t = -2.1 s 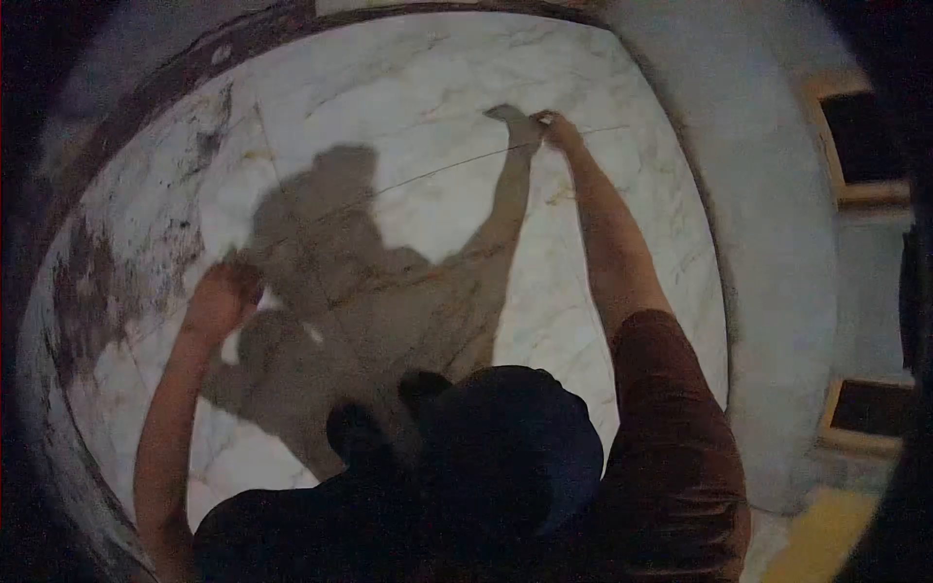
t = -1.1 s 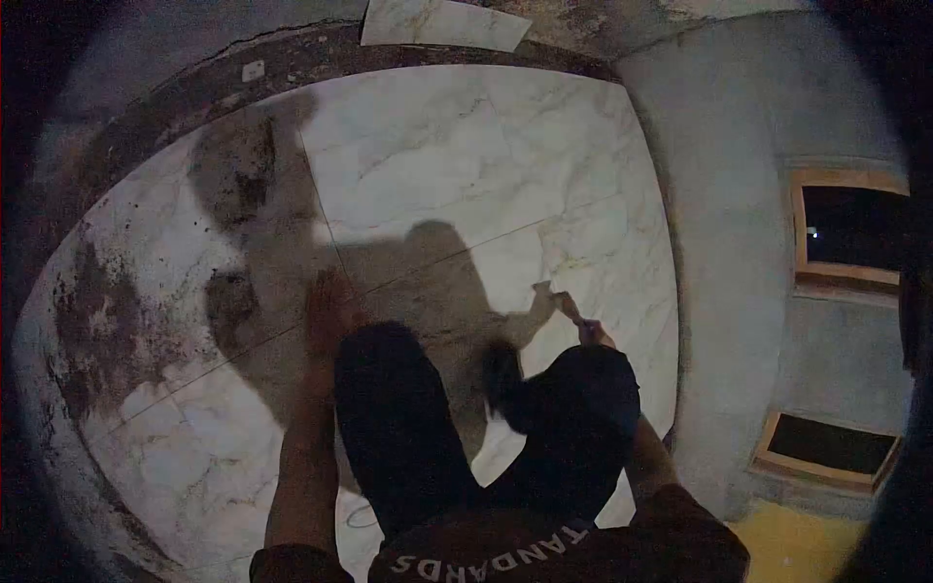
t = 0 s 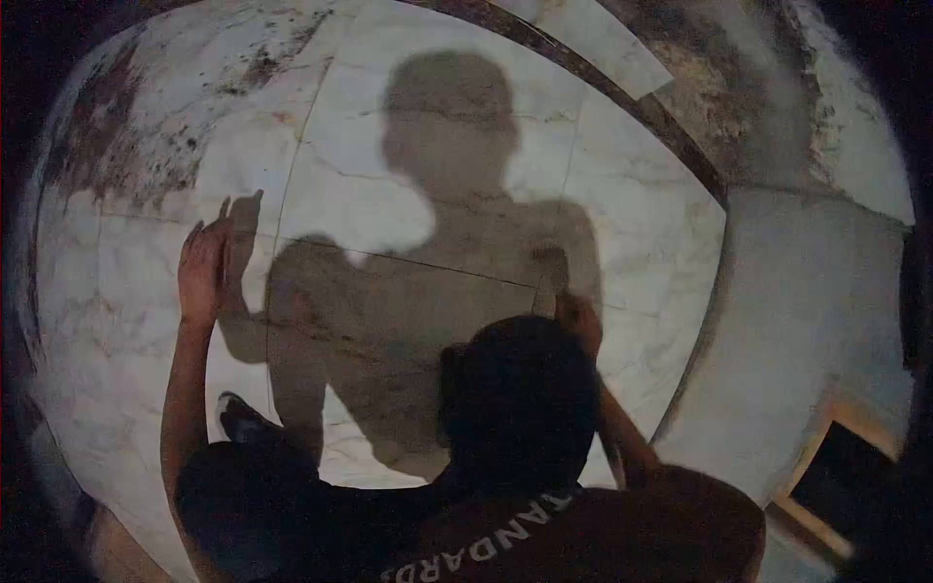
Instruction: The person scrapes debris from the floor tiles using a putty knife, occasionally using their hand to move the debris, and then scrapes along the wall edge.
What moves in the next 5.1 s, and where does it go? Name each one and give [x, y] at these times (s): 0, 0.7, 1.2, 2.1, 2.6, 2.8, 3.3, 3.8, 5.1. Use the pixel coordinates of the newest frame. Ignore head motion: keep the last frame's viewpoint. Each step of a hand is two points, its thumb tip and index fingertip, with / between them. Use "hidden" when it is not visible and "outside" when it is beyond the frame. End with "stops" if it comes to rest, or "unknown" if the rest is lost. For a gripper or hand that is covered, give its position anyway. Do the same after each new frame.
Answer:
metal putty knife: [555, 283] [535, 253] [544, 276] [543, 284] [563, 215] [552, 268] [554, 210] [561, 223] [531, 195]
left hand: [222, 250]/[222, 223] [266, 344]/[261, 336] [295, 419]/[291, 405] [374, 268]/[356, 246] [308, 270]/[300, 238] [319, 278]/[311, 243] [329, 275]/[329, 237] [314, 275]/[314, 238] [316, 268]/[318, 231]
right hand: [559, 305]/[564, 294] [540, 302]/[541, 290] [545, 299]/[552, 280] [545, 308]/[549, 299] [548, 255]/[551, 247] [552, 301]/[554, 302] [545, 240]/[552, 223] [547, 250]/[552, 242] [518, 218]/[520, 215]

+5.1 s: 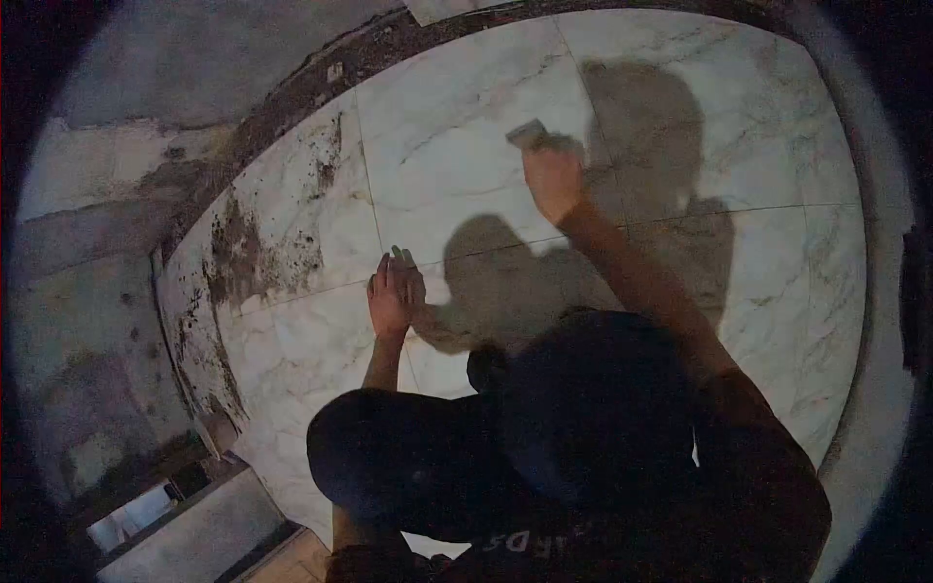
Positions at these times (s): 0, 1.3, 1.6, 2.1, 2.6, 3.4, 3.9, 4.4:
metal putty knife: [531, 141] [561, 95] [553, 117] [548, 109] [553, 144] [528, 53] [521, 35] [599, 148]
left hand: [407, 284]/[393, 257] [423, 273]/[411, 243] [424, 276]/[409, 249] [421, 283]/[409, 253] [412, 271]/[394, 246] [401, 295]/[380, 273] stops
right hand: [532, 168]/[537, 164] [568, 116]/[575, 115] [557, 140]/[560, 133] [545, 129]/[551, 127] [559, 138]/[561, 147] [530, 62]/[534, 59] [524, 48]/[529, 52] [608, 171]/[612, 155]

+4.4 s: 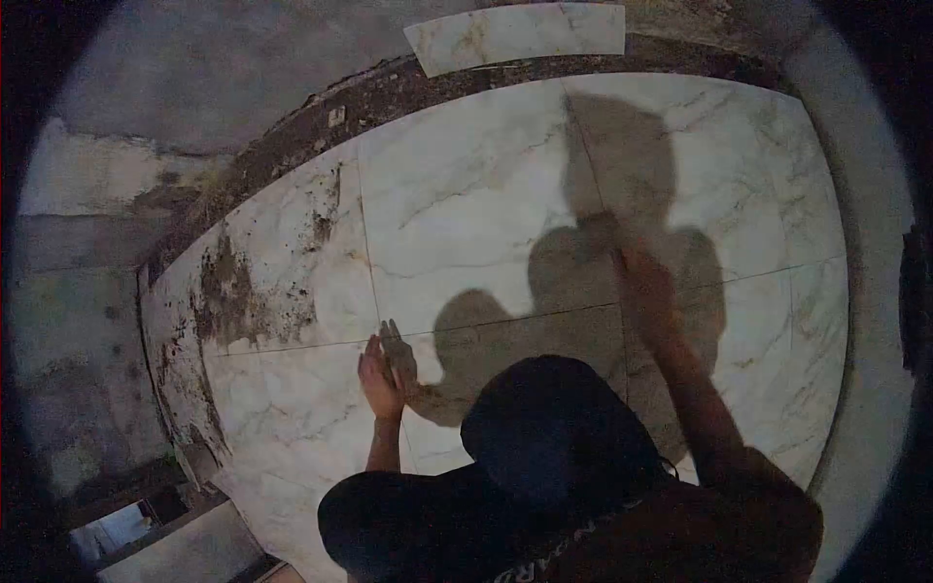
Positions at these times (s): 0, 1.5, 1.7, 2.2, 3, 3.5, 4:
metal putty knife: [604, 235] [559, 103] [558, 99] [557, 98] [548, 87] [551, 139] [540, 114]
left hand: [397, 358]/[378, 336] [405, 370]/[392, 346] [407, 371]/[392, 346] [396, 375]/[375, 353] [396, 378]/[385, 355] stops
right hand: [611, 260]/[615, 241] [557, 121]/[560, 124] [552, 118]/[555, 117] [556, 107]/[556, 110] [554, 98]/[560, 100] [551, 150]/[553, 152] [544, 130]/[544, 133]

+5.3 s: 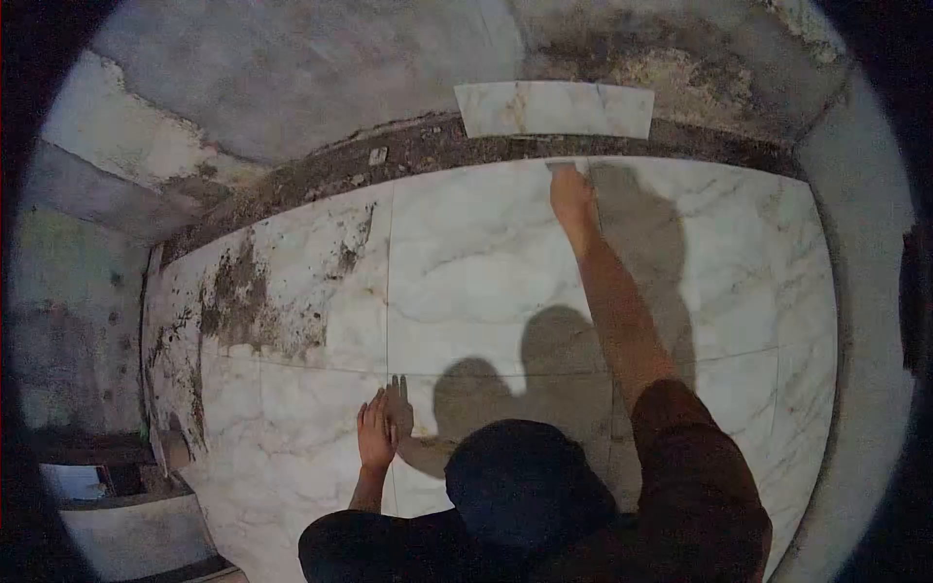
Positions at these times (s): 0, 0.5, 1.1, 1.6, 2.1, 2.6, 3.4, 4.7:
metal putty knife: [561, 171] [565, 163] [561, 202] [549, 207] [544, 181] [541, 188] [540, 172] [539, 161]
left hand: [394, 425]/[384, 398] [390, 423]/[381, 398] [399, 415]/[394, 387] [401, 402]/[396, 375] [404, 395]/[396, 369] [394, 402]/[386, 379] [395, 407]/[388, 382] [399, 417]/[389, 391]
right hand: [560, 188]/[563, 191] [561, 171]/[564, 173] [576, 215]/[582, 222] [543, 219]/[547, 221] [542, 196]/[544, 198] [542, 196]/[543, 191] [537, 191]/[538, 190] [536, 183]/[537, 180]

